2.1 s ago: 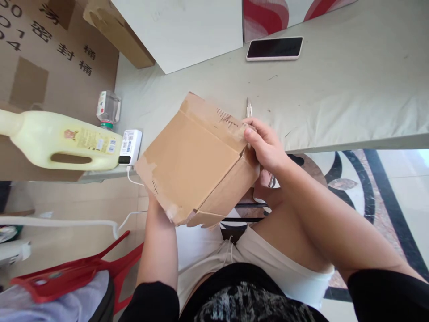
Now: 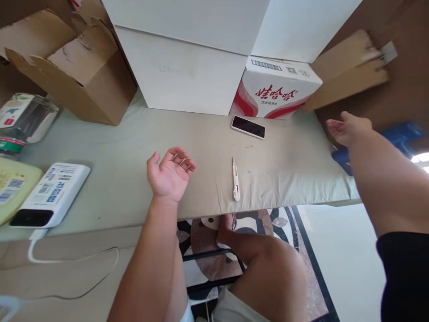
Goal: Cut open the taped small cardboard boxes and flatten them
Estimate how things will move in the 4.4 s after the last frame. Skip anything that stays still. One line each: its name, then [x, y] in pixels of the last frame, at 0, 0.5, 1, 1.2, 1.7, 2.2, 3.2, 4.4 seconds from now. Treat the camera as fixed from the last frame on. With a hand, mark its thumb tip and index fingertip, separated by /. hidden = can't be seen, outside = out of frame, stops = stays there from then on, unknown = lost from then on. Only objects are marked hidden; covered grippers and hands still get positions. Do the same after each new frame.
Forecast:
small brown cardboard box: [80, 73] [80, 73] [80, 73] [81, 83] [187, 179] [207, 182] [204, 186] [204, 185]
left hand: [155, 149]/[178, 153] [118, 153]/[149, 159] [81, 165]/[104, 165] [71, 168]/[92, 168] [50, 171]/[83, 159] [157, 163]/[165, 168] [168, 167]/[178, 160] [168, 169]/[179, 162]
right hand: [337, 118]/[342, 116] [258, 129]/[258, 128] [85, 115]/[73, 109] [75, 106]/[59, 106] [234, 204]/[225, 208] [245, 201]/[267, 177] [244, 221]/[238, 221] [237, 213]/[225, 206]

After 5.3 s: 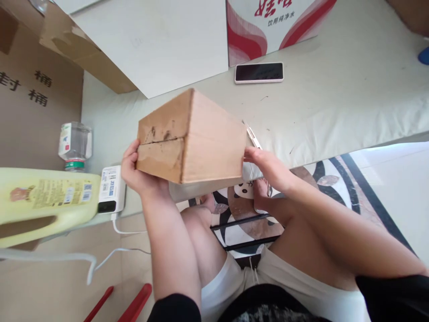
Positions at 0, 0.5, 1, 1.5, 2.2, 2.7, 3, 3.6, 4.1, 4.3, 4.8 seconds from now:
small brown cardboard box: [191, 139] [227, 110] [199, 155] [203, 157] [207, 157] [206, 157] [206, 158] [207, 158] [198, 159] [192, 159] [216, 152]
white utility knife: [253, 138] [253, 138] [253, 138] [255, 142] [286, 147] [270, 216] [271, 217] [273, 212] [296, 154] [256, 144] [254, 134]
right hand: [251, 151]/[231, 150] [257, 161]/[245, 135] [246, 179]/[230, 164] [253, 154]/[249, 142] [261, 176]/[276, 160] [267, 220]/[245, 209] [265, 216]/[245, 211] [259, 207]/[243, 209] [269, 161]/[263, 143] [248, 162]/[249, 137] [252, 154]/[247, 164]

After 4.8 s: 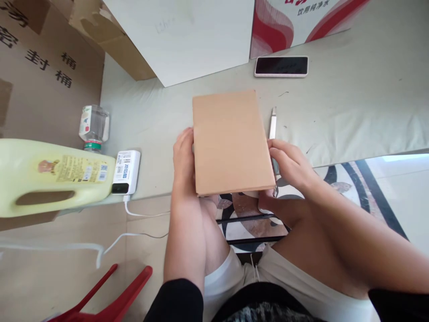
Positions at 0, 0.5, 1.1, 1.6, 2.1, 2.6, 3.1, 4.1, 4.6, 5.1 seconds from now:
small brown cardboard box: [231, 143] [234, 135] [239, 112] [237, 113] [240, 116] [240, 124] [224, 130] [205, 116] hidden outside
left hand: [193, 133]/[198, 133] [174, 129]/[187, 132] [183, 130]/[202, 117] [188, 133]/[201, 126] [172, 140]/[203, 139] [194, 132]/[191, 131] [179, 128]/[190, 126] [141, 128]/[158, 123] [149, 127]/[162, 127] [153, 121]/[166, 125]
right hand: [268, 148]/[262, 158] [283, 136]/[291, 140] unknown

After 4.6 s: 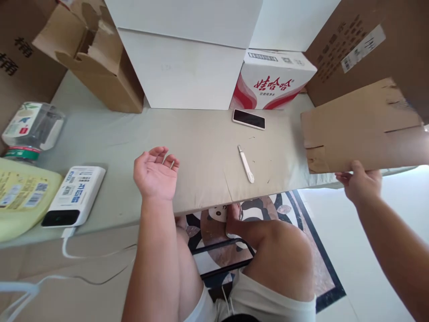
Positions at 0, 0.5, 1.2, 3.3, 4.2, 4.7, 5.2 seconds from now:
small brown cardboard box: [362, 130] [313, 72] hidden hidden hidden hidden hidden
small brown cardboard box: [101, 63] [101, 63] [101, 63] [207, 188] [188, 173] [219, 131] [212, 168]
left hand: [146, 150]/[159, 151] [152, 145]/[163, 150] [92, 167]/[114, 172] unknown

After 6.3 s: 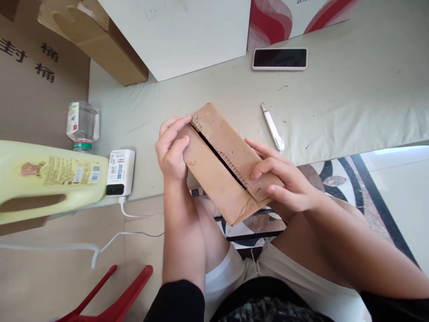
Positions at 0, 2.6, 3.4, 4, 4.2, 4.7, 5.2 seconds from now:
small brown cardboard box: [225, 165] [209, 103] [237, 101] [227, 112] [202, 103] [211, 112] [224, 112]
left hand: [186, 136]/[191, 121] [170, 128]/[175, 127] [203, 129]/[215, 147] [223, 153]/[203, 110] [176, 125]/[180, 113] [174, 125]/[183, 128] [170, 123]/[189, 124]
right hand: [261, 194]/[251, 184] [266, 169]/[252, 128] [275, 161]/[261, 129] [260, 163]/[251, 137] [256, 156]/[250, 141] [250, 161]/[250, 131] [256, 155]/[257, 126]

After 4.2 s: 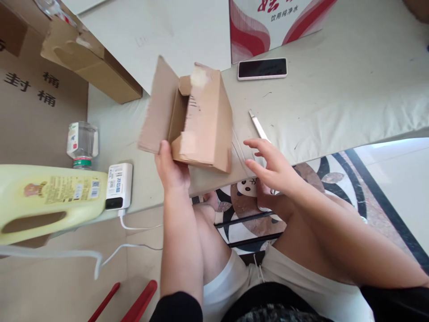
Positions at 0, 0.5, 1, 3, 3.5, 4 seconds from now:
small brown cardboard box: [191, 116] [200, 123] [211, 123] [238, 166] [235, 171] [230, 148]
left hand: [167, 139]/[172, 127] [166, 138]/[176, 140] [162, 137]/[181, 136] unknown
right hand: [246, 161]/[240, 147] [241, 166]/[239, 138] [246, 160]/[244, 133] [284, 138]/[277, 126] [276, 126]/[271, 133] [274, 132]/[267, 138]

